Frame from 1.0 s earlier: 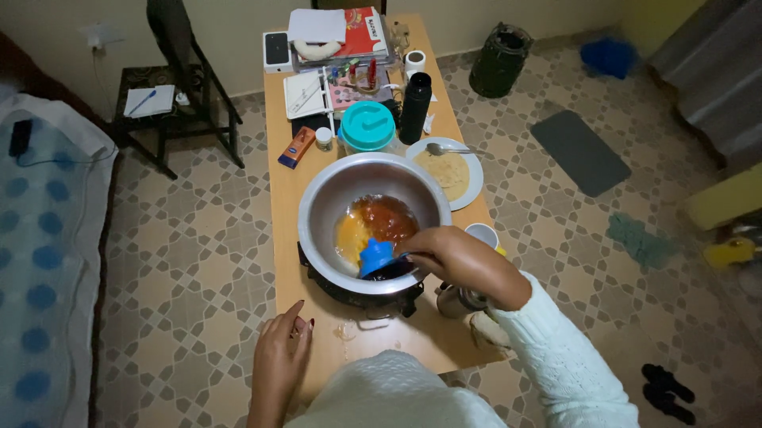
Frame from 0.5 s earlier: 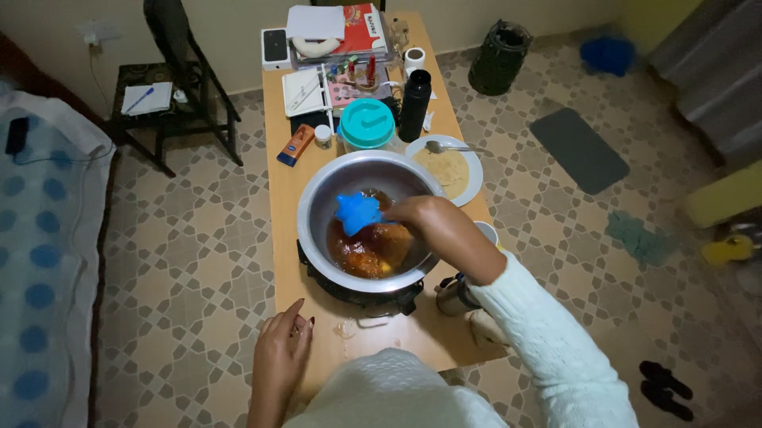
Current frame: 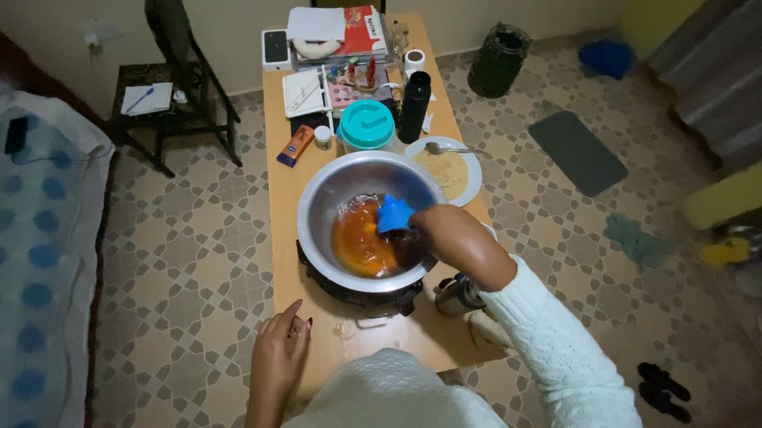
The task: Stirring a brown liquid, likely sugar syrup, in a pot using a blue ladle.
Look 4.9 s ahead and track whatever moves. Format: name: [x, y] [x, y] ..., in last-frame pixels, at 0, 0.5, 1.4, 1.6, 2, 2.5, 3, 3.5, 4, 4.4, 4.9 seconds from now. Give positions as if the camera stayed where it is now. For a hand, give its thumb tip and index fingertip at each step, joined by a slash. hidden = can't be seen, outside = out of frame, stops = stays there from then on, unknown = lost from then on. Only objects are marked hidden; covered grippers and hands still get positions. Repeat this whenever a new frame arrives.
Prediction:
blue plastic strainer ladle: [395, 216] [365, 253] [397, 222] [404, 207] [399, 215] [400, 235] [414, 225] [420, 218] [422, 195] [401, 235] [399, 241]
right hand: [422, 240]/[418, 235] [400, 244]/[397, 238] [460, 252]/[445, 237] [464, 260]/[448, 237] [449, 270]/[445, 245] [472, 252]/[462, 239] [486, 245]/[475, 237] [488, 248]/[474, 238] [467, 276]/[469, 247] [493, 242]/[471, 247] [490, 241]/[468, 247]

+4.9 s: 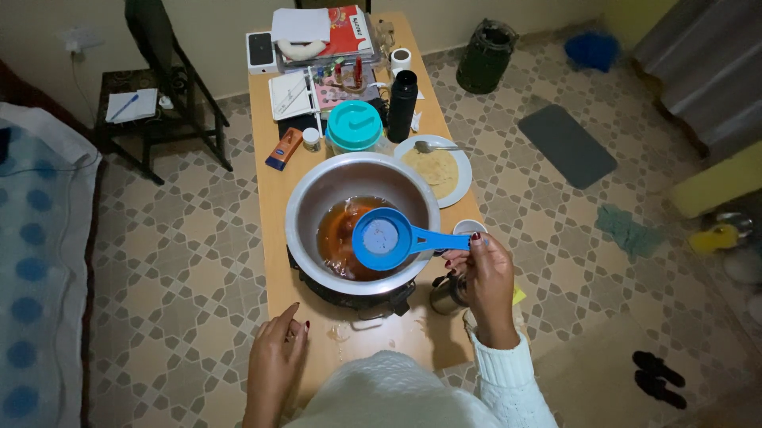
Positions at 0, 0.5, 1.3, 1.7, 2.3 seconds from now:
blue plastic strainer ladle: [389, 239] [384, 230] [373, 234] [374, 237] [380, 218]
right hand: [480, 235]/[459, 242] [452, 231]/[444, 224] [437, 220]/[427, 217] [399, 231]/[394, 221] [458, 229]/[446, 224]

